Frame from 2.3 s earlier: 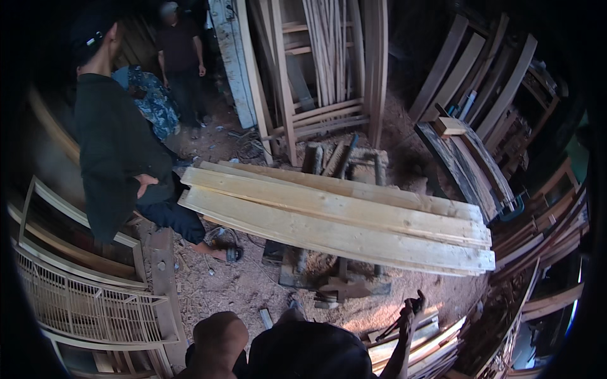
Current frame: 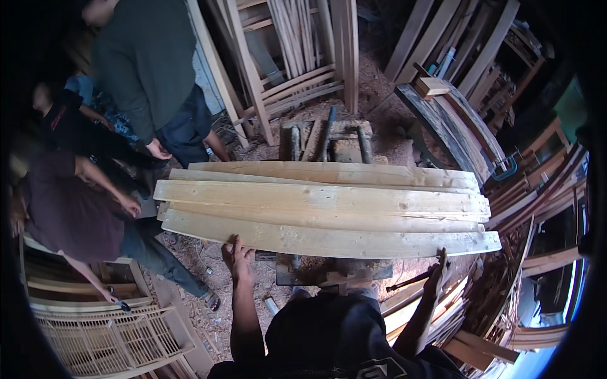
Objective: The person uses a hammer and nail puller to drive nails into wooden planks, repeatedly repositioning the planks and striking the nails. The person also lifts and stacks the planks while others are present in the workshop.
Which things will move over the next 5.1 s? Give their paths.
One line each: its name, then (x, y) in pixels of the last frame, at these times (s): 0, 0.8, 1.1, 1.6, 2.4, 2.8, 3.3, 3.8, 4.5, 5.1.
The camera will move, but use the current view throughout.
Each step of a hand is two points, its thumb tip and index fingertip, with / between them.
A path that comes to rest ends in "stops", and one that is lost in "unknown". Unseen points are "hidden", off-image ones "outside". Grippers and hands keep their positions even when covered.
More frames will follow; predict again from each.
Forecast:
long pale wooden plank: (337, 244) (397, 242) (416, 232) (421, 226) (428, 249) (420, 249) (409, 253) (389, 273) (407, 192) (151, 321)
dark metal nail-puller pincers: (413, 280) (423, 269) (426, 260) (411, 279) (452, 285) (442, 280) (443, 284) (459, 274) (408, 309) (329, 335)
left hand: (236, 238)/(231, 238) (224, 220)/(217, 219) (271, 217)/(257, 205) (320, 220)/(320, 198) (305, 251)/(306, 250) (299, 260)/(310, 229) (299, 258)/(304, 237) (332, 300)/(339, 270) (328, 336)/(313, 317) (226, 360)/(222, 348)
right hand: (445, 253)/(440, 252) (441, 239)/(431, 253) (442, 225)/(434, 238) (423, 246)/(423, 241) (465, 262)/(454, 263) (458, 252)/(454, 262) (461, 256)/(455, 263) (482, 247)/(479, 256) (417, 281)/(420, 239) (307, 328)/(291, 309)

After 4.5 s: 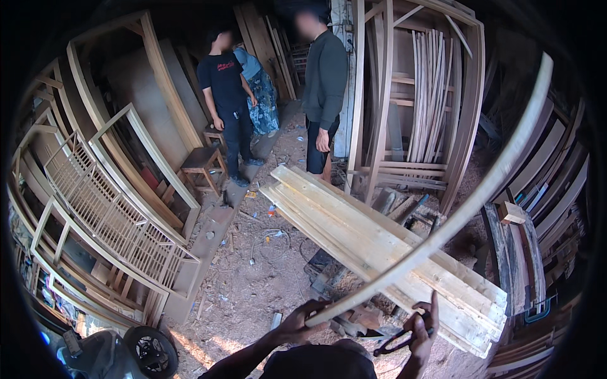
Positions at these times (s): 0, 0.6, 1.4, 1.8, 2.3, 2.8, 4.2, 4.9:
long pale wooden plank: (441, 237) (230, 217) (202, 332) outside outside outside hidden hidden
dark metal nail-puller pincers: (398, 341) (326, 330) (292, 320) (305, 328) (300, 373) outside hidden (442, 280)
left hand: (328, 325)/(329, 304) (238, 290)/(242, 284) (194, 338)/(211, 335) outside outside outside (314, 329)/(305, 320) (372, 266)/(371, 253)
right hand: (419, 316)/(437, 291) (316, 313)/(318, 291) (276, 311)/(267, 296) (278, 326)/(262, 319) outside outside (290, 294)/(285, 280) (435, 283)/(443, 272)

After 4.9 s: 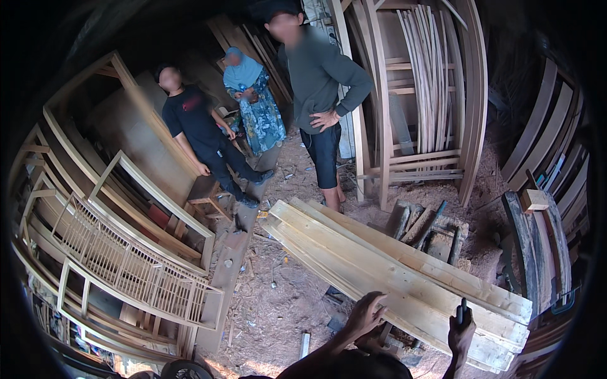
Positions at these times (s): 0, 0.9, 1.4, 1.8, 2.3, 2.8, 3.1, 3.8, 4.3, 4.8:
wooden plank with yellow-painted end: (384, 280) (384, 280) (384, 280) (384, 280) (349, 260) (349, 259) (345, 261) (347, 284) (428, 312) (450, 334)
dark metal nail-puller pincers: (462, 315) hidden hidden hidden hidden hidden hidden hidden (425, 327) (421, 328)
left hand: (386, 308)/(384, 295) (384, 270)/(372, 274) (384, 271)/(374, 273) (381, 269)/(374, 267) (386, 273)/(378, 271) (408, 283)/(407, 266) (400, 286)/(403, 273) (397, 296)/(379, 282) (362, 276)/(352, 274) (348, 261)/(333, 261)
right hand: (453, 319)/(463, 304) (446, 315)/(448, 296) (445, 306)/(446, 292) (449, 304)/(453, 290) (442, 303)/(452, 288) (432, 320)/(447, 300) (436, 324)/(445, 304) (433, 329)/(447, 317) (419, 325)/(430, 314) (419, 327)/(434, 311)

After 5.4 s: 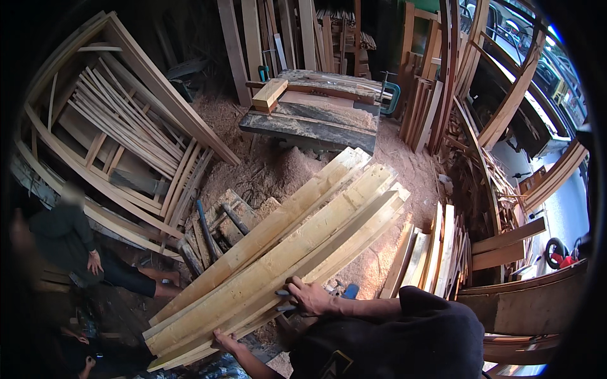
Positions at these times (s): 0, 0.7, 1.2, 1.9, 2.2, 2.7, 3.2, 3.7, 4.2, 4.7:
wooden plank with yellow-painted end: (289, 282) (290, 293) (287, 298) (245, 326) (237, 343) outside outside outside outside outside
dark metal nail-puller pincers: (286, 301) (302, 306) (306, 310) (309, 301) (315, 297) (304, 330) (298, 367) outside outside outside
left hand: (213, 329)/(214, 335) (226, 335)/(224, 333) (231, 338)/(231, 339) (236, 336)/(238, 338) (235, 341)/(236, 331) (229, 355)/(234, 352) outside/(230, 378) outside outside (303, 358)/(316, 359)
right hand: (294, 299)/(289, 288) (309, 317)/(295, 292) (316, 318)/(293, 293) (318, 313)/(300, 289) (316, 308)/(301, 287) (299, 344)/(285, 329) outside/(282, 367) outside outside outside

